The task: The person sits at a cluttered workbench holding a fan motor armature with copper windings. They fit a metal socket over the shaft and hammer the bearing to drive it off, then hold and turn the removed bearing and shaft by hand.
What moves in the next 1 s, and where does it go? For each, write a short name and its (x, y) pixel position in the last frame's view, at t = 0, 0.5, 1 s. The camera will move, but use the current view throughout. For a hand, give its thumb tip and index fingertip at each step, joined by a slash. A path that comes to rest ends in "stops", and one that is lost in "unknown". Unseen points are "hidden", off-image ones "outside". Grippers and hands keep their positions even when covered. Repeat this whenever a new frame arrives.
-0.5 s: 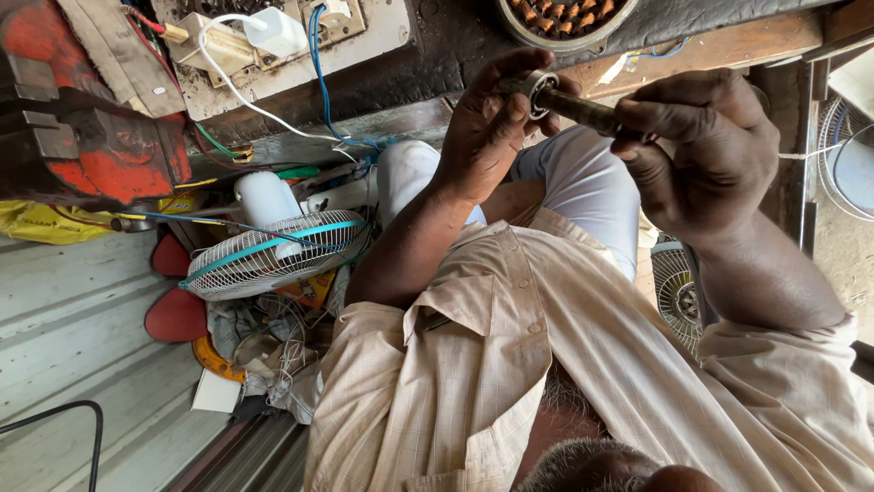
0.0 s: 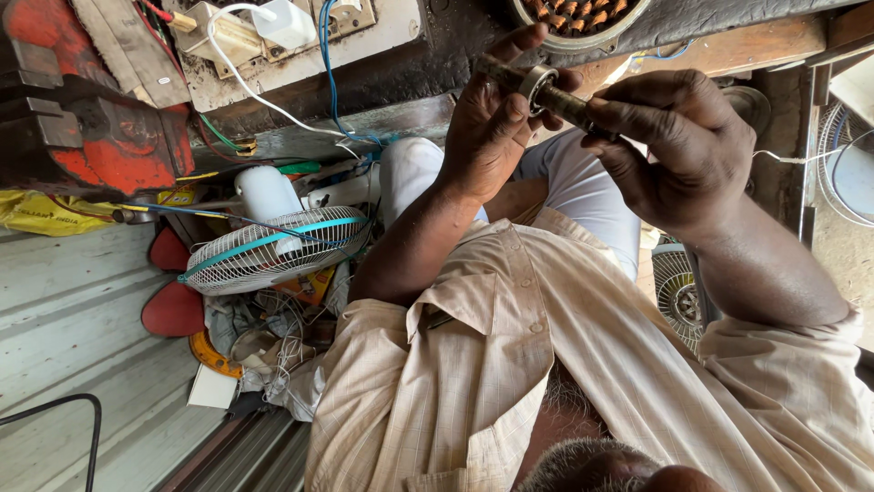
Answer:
metal motor shaft: (557, 100) (547, 99) (542, 78)
silver ball bearing: (538, 89) (535, 87) (530, 71)
left hand: (516, 106)/(534, 35) (512, 108)/(534, 55) (513, 86)/(531, 48)
right hand: (580, 136)/(594, 103) (561, 141)/(576, 107) (564, 108)/(575, 82)

